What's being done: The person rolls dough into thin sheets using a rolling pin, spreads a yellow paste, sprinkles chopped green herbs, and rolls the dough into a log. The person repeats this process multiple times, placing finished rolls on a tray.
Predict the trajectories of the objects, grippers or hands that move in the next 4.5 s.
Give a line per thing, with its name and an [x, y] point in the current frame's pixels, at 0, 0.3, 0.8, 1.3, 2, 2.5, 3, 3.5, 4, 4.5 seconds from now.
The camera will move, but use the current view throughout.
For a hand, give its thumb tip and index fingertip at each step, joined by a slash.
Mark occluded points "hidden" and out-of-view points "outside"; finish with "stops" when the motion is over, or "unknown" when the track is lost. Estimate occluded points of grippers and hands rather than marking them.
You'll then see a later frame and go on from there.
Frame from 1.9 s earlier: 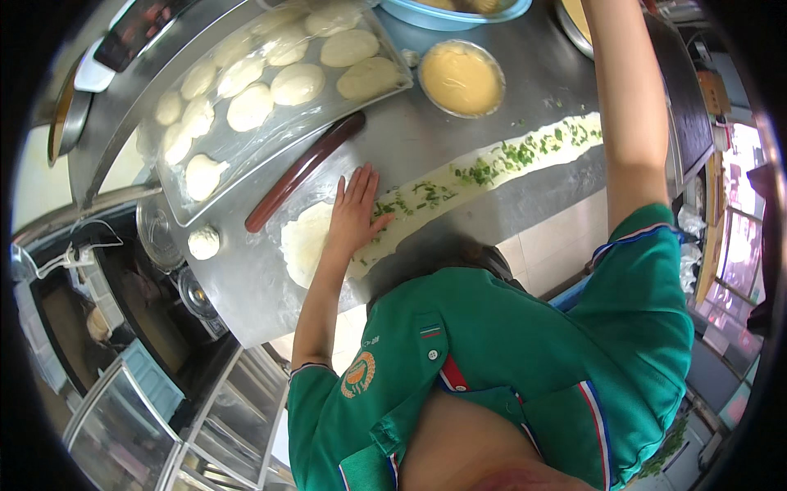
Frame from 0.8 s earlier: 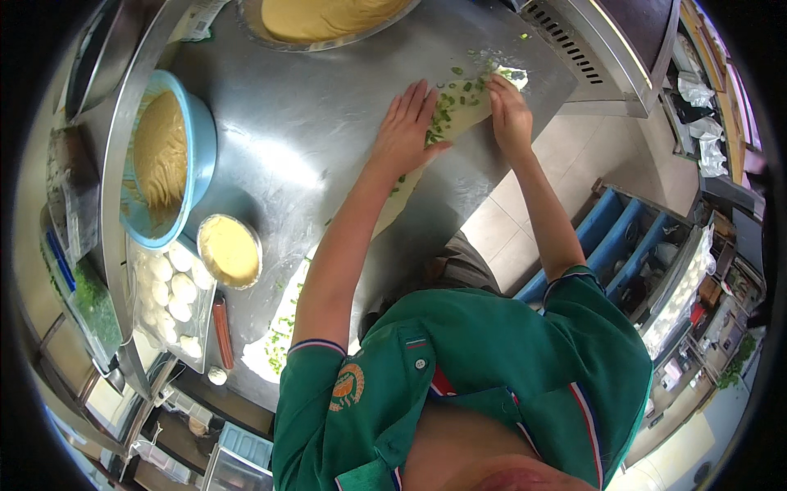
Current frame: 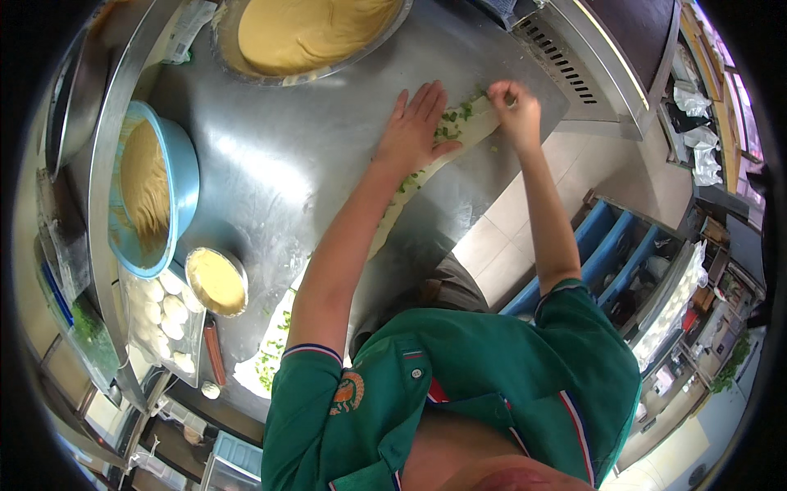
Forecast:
dough with chopped green herbs: [391, 211] [350, 221] [347, 225] [363, 244] [317, 273] [316, 281] [292, 325] [283, 333] [285, 341] [280, 345]
left hand: [458, 142]/[445, 90] [494, 138]/[484, 83] [489, 128]/[500, 100] [412, 166]/[414, 131] [400, 235]/[385, 187] [332, 280]/[293, 256] [343, 290]/[306, 261] [326, 301]/[288, 274] [308, 332]/[274, 309] [320, 337]/[295, 311]
right hand: [492, 90]/[493, 91] [513, 101]/[517, 97] [508, 103]/[512, 96] [479, 132]/[478, 121] [413, 192]/[406, 156] [389, 198]/[386, 162] [375, 233]/[359, 226] [364, 235]/[350, 216] [342, 286]/[319, 277] [329, 283]/[314, 270]

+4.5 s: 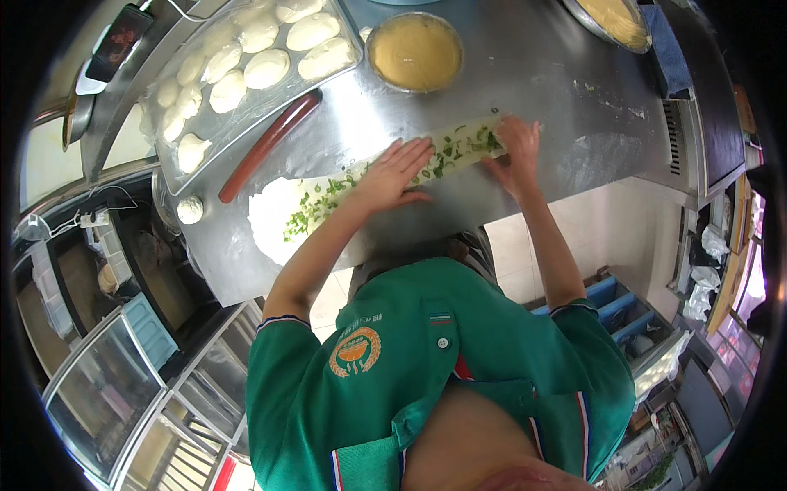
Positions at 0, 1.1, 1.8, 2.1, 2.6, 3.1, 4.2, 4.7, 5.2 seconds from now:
dough with chopped green herbs: [369, 182] [336, 199] [292, 221] [295, 217] [278, 227] [295, 208] [305, 205] stops
left hand: [425, 200]/[431, 152] [341, 236]/[332, 187] [308, 246]/[284, 206] [297, 225]/[277, 189] [279, 237]/[267, 215] [308, 235]/[281, 202] [300, 236]/[274, 203] [310, 221]/[283, 190] [323, 226]/[292, 185]
right hand: [490, 148]/[503, 122] [393, 189]/[401, 152] [307, 251]/[286, 219] [312, 232]/[296, 206] [291, 248]/[271, 221] [309, 210]/[298, 186] [217, 40]/[230, 36] [299, 166]/[295, 156] [329, 182]/[327, 163]

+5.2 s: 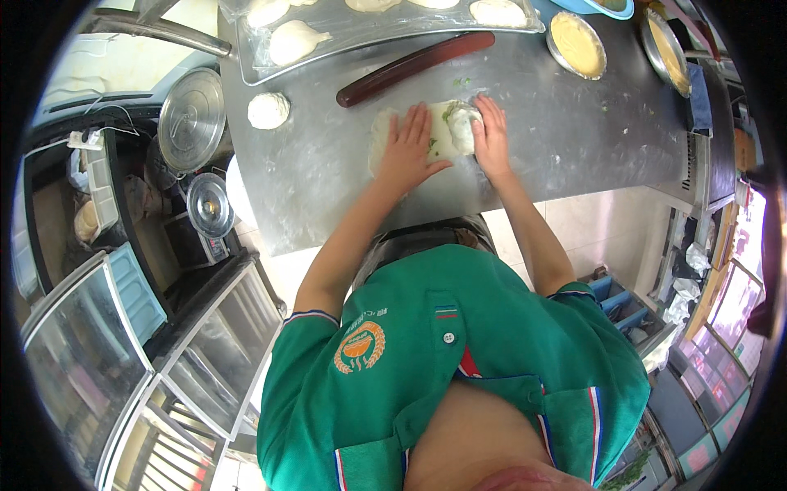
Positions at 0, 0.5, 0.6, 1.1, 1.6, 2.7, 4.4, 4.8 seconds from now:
dough with chopped green herbs: [440, 133] [406, 144] [393, 149] [375, 143] [360, 212] [396, 144] [410, 148] [419, 144]
left hand: [449, 164]/[429, 112] [405, 180]/[382, 128] [398, 179]/[377, 130] [380, 137]/[373, 105] [362, 228]/[368, 195] [363, 151]/[368, 151] [406, 135]/[402, 112] [416, 137]/[418, 117]
right hand: [472, 120]/[477, 101] [403, 168]/[410, 129] [394, 169]/[392, 132] [390, 181]/[381, 151] [447, 147]/[446, 141] [429, 144]/[426, 134] [438, 127]/[436, 125] [440, 195]/[429, 186]

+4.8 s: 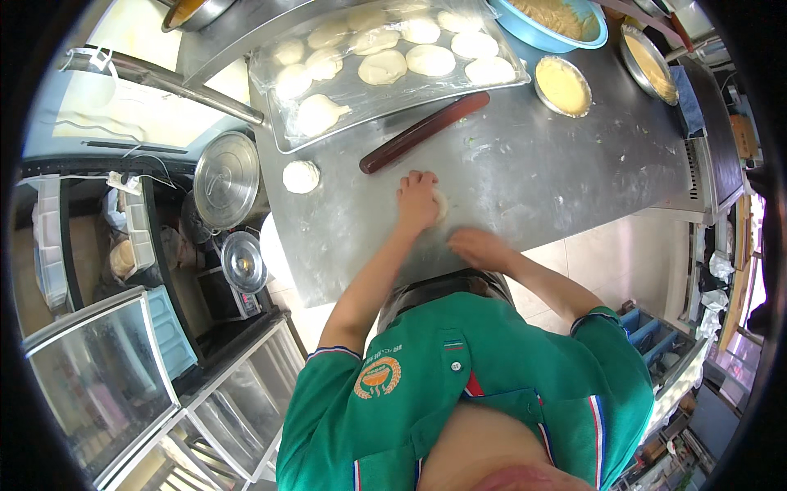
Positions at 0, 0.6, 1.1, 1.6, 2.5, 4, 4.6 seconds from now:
dough with chopped green herbs: [435, 204] [419, 186] [405, 207] [405, 204] [383, 222] [313, 225] [317, 222]
left hand: [433, 198]/[433, 179] [409, 168]/[410, 166] [400, 230]/[386, 202] [397, 217]/[400, 197] [369, 200]/[391, 193] [291, 170]/[269, 155] [468, 188]/[441, 140]
right hand: [457, 249]/[447, 241] [432, 176]/[427, 160] [408, 220]/[397, 196] [410, 229]/[410, 201] [395, 212]/[372, 210] [332, 256]/[313, 235] [568, 180]/[601, 166]

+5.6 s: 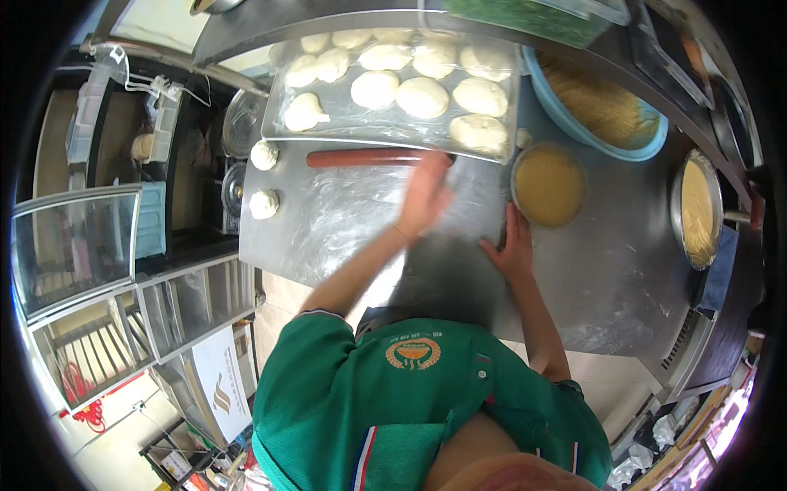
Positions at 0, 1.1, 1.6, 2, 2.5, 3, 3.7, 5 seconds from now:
plain white dough piece: [304, 112] [321, 198] [395, 249] [407, 256] [422, 243] [412, 275] [374, 237] [438, 249]
left hand: [449, 194]/[442, 162] [305, 190]/[317, 174] [388, 249]/[402, 226] [387, 264]/[397, 240] [407, 254]/[416, 223] [390, 297]/[400, 270] [336, 235]/[338, 218] [487, 303]/[505, 264]
right hand: [480, 242]/[508, 206] [474, 193]/[485, 172] [390, 260]/[400, 226] [425, 275]/[419, 247] [426, 254]/[437, 224] [425, 298]/[429, 268] [397, 254]/[408, 244] [539, 279]/[539, 270]

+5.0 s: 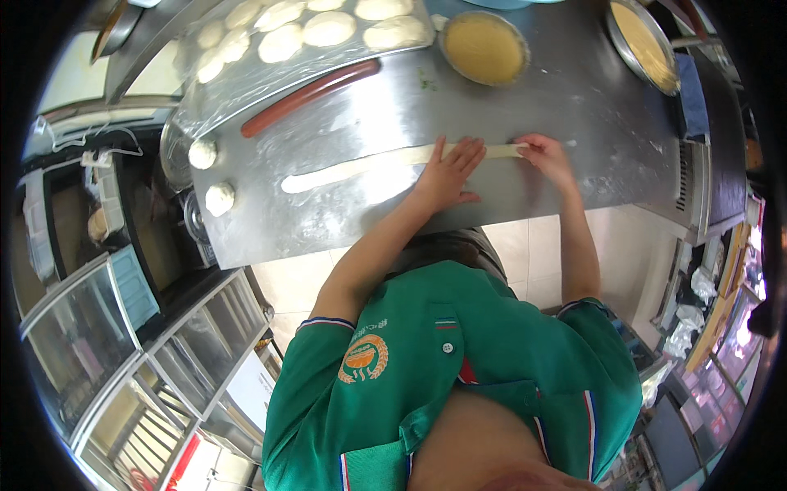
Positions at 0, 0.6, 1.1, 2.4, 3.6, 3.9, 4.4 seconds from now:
plain white dough piece: [403, 156] [408, 157] [402, 156] [410, 157] [389, 161] [399, 163] [391, 165]
left hand: [477, 192]/[477, 144] [482, 180]/[487, 136] [324, 203]/[300, 174] [493, 190]/[509, 150] [434, 109]/[423, 86] [324, 192]/[315, 168] [318, 217]/[306, 184]
right hand: [519, 149]/[515, 142] [537, 143]/[518, 130] [383, 141]/[357, 148] [530, 160]/[527, 145] [450, 15]/[450, 17] [425, 57]/[429, 57] [408, 94]/[404, 85]

